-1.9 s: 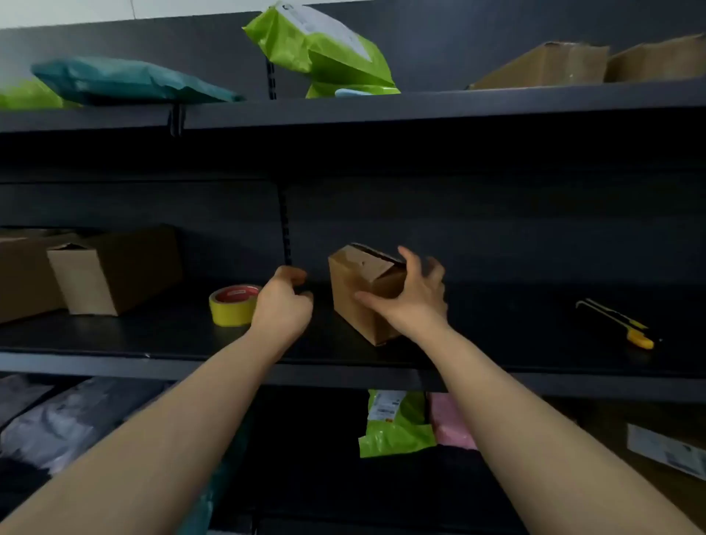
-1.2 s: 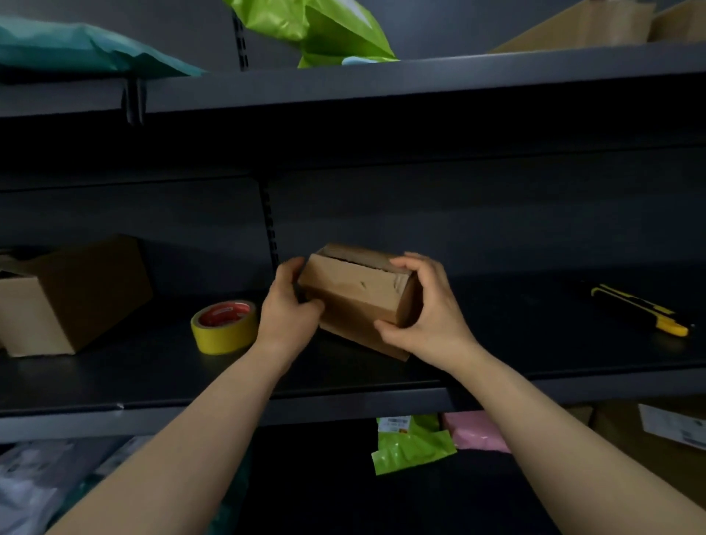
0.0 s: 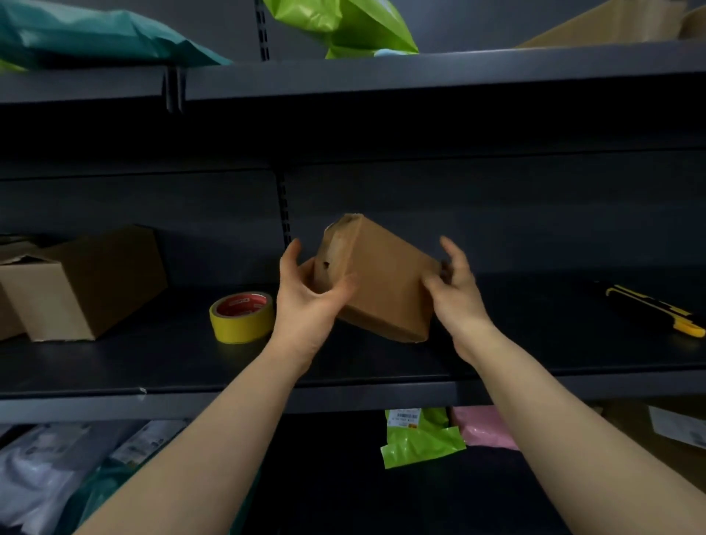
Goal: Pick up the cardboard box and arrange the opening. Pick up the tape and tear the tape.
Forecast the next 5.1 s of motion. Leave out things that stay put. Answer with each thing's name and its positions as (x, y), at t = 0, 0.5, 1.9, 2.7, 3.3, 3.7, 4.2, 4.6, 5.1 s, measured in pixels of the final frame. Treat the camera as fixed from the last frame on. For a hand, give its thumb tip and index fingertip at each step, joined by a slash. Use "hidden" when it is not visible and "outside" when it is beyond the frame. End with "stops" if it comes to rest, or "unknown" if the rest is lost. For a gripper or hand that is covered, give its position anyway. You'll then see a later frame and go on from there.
small cardboard box with a hole: (377, 277) (374, 271) (384, 297) (380, 293) stops
yellow tape roll: (243, 318) (243, 318) (243, 318) (248, 316) (269, 361) (321, 448) (246, 527) outside outside
left hand: (361, 276)/(300, 237) (398, 300)/(317, 231) (389, 343)/(353, 287) (251, 326)/(243, 306) (247, 390)/(258, 373) (315, 477)/(307, 467) (235, 517)/(253, 516) outside outside/(181, 526)
right hand: (423, 266)/(438, 233) (397, 250)/(424, 244) (407, 294)/(401, 264) (303, 327)/(284, 310) (297, 352)/(292, 314) (346, 420)/(323, 387) (268, 522)/(276, 467) outside/(243, 465) outside

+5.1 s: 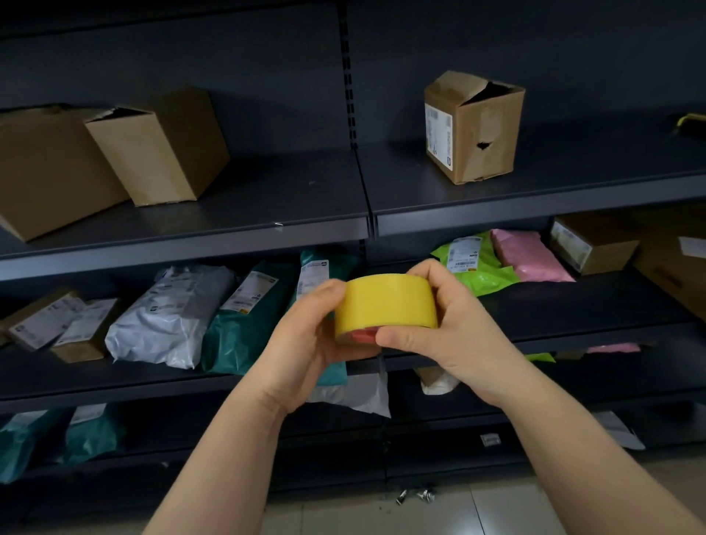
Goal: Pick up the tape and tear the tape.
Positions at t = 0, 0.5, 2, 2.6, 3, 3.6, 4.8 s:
yellow tape roll: (385, 309) (388, 328) (414, 334) (435, 326) (430, 316) (422, 312) (440, 313)
left hand: (349, 289)/(371, 294) (357, 286)/(373, 292) (377, 286)/(415, 308) (426, 291)/(427, 289) (420, 276)/(422, 278) (411, 272)/(413, 275) (408, 313)/(430, 308)
right hand: (373, 341)/(398, 297) (393, 312)/(393, 319) (456, 354)/(408, 291) (428, 318)/(433, 300) (442, 315)/(428, 288) (439, 303)/(423, 277) (444, 261)/(444, 230)

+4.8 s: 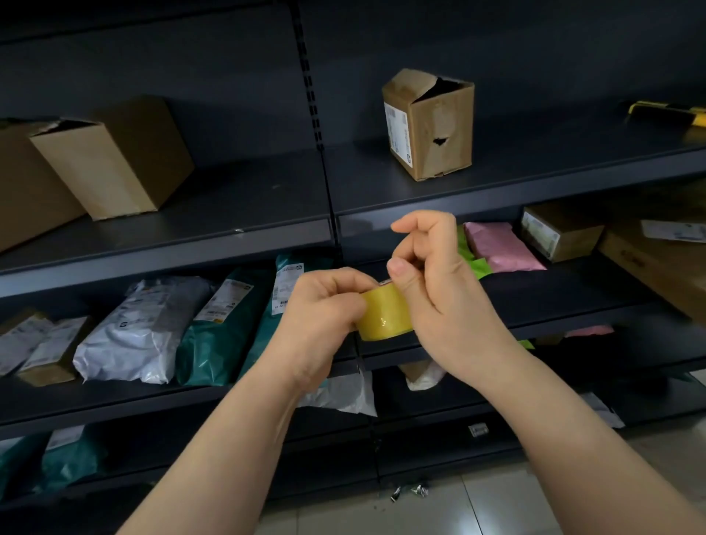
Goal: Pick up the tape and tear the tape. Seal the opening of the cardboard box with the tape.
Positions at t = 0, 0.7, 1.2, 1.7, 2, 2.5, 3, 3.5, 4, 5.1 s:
small cardboard box with a hole: (429, 125) (429, 125) (429, 125) (429, 125) (429, 125) (429, 125) (429, 125) (429, 125) (433, 121) (437, 112)
yellow tape roll: (386, 311) (383, 307) (382, 295) (383, 285) (383, 275) (440, 236) (457, 190) (543, 170) (487, 169) (482, 150)
left hand: (363, 313)/(387, 306) (374, 298)/(386, 298) (380, 312)/(394, 276) (388, 308)/(403, 260) (394, 278)/(401, 246) (448, 226)/(450, 178) (477, 160)/(468, 149) (521, 115)/(501, 152) (418, 115)/(429, 65) (471, 105)/(462, 140)
right hand: (393, 259)/(391, 228) (391, 258)/(389, 234) (402, 263)/(393, 238) (403, 262)/(408, 265) (416, 262)/(414, 268) (464, 197)/(463, 197) (507, 125)/(498, 121) (501, 78)/(498, 76) (474, 70)/(470, 73) (442, 74)/(437, 78)

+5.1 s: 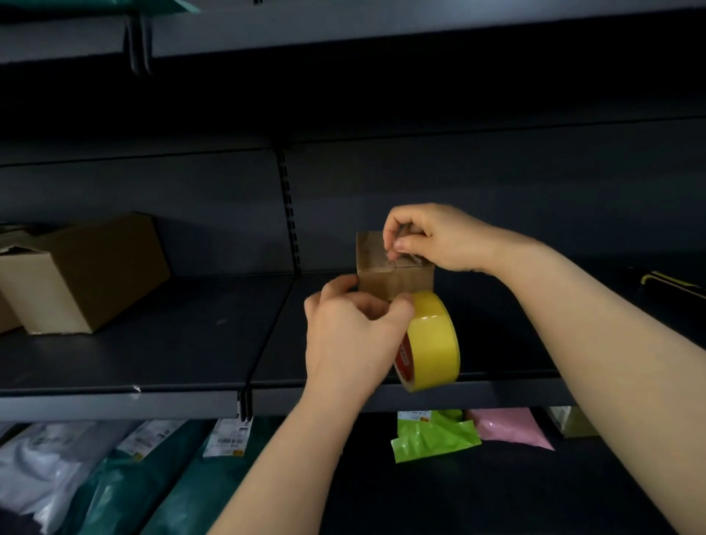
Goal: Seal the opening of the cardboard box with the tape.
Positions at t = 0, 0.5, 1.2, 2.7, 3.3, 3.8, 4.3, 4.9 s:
small cardboard box with a hole: (394, 274) (396, 274) (392, 274) (386, 260) (372, 264) stops
yellow tape roll: (426, 341) (424, 338) (419, 337) (355, 295) (314, 264) (309, 270) (272, 279) (271, 280)
left hand: (409, 294)/(399, 329) (416, 291)/(418, 314) (399, 288)/(409, 305) (372, 252)/(366, 270) (341, 249)/(310, 247) (348, 259)/(314, 245) (298, 273)/(294, 262) (301, 257)/(291, 261)
right hand: (392, 244)/(384, 249) (383, 249)/(379, 252) (388, 252)/(376, 255) (391, 295)/(389, 217) (386, 302)/(399, 220) (384, 305)/(399, 221) (379, 310)/(396, 225) (379, 312)/(399, 226)

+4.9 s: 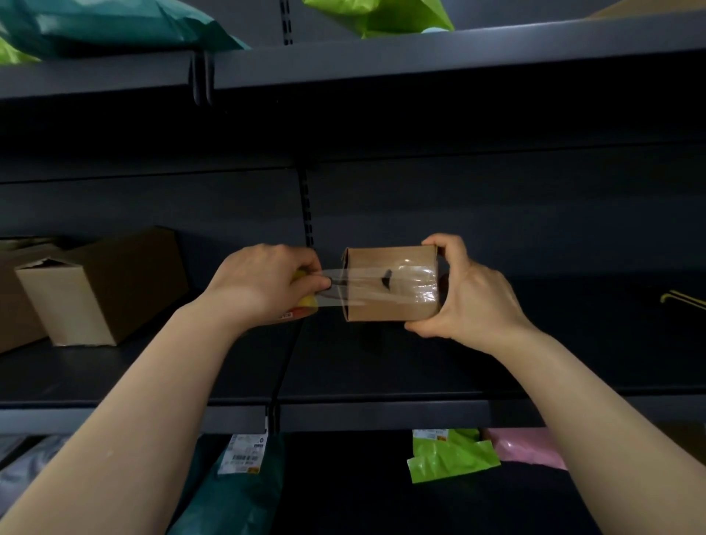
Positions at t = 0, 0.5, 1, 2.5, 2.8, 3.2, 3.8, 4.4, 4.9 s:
small cardboard box with a hole: (392, 283) (400, 282) (403, 289) (385, 296) (391, 296) (399, 300) (406, 298) (403, 291) (418, 274)
yellow tape roll: (300, 296) (312, 294) (305, 327) (276, 327) (282, 320) (293, 320) (301, 312) (309, 325) (359, 293)
left hand: (330, 274)/(319, 277) (339, 272)/(333, 277) (350, 293)/(355, 293) (332, 322)/(341, 315) (338, 316)/(351, 310) (353, 316)/(358, 310) (360, 307)/(365, 303) (371, 311)/(380, 303) (407, 302)/(385, 265)
right hand: (406, 328)/(425, 244) (416, 328)/(431, 240) (425, 335)/(412, 244) (409, 339)/(399, 255) (415, 340)/(401, 255) (410, 345)/(409, 264) (417, 270)/(414, 264) (403, 347)/(410, 235) (400, 323)/(409, 233)

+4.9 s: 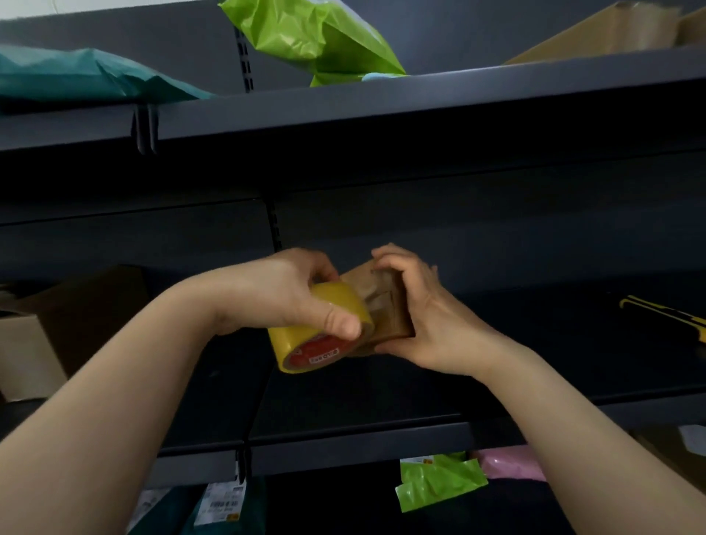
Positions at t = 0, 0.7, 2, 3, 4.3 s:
small cardboard box with a hole: (382, 302) (369, 312) (385, 320) (394, 319) (422, 327)
yellow tape roll: (320, 328) (293, 313) (284, 332) (305, 342) (354, 329)
left hand: (363, 337)/(347, 296) (332, 310)/(305, 294) (323, 300)/(335, 271) (353, 305)/(357, 293) (381, 295)/(363, 278)
right hand: (368, 352)/(368, 262) (393, 354)/(397, 255) (415, 362)/(421, 270) (370, 329)/(451, 258) (385, 317)/(378, 276)

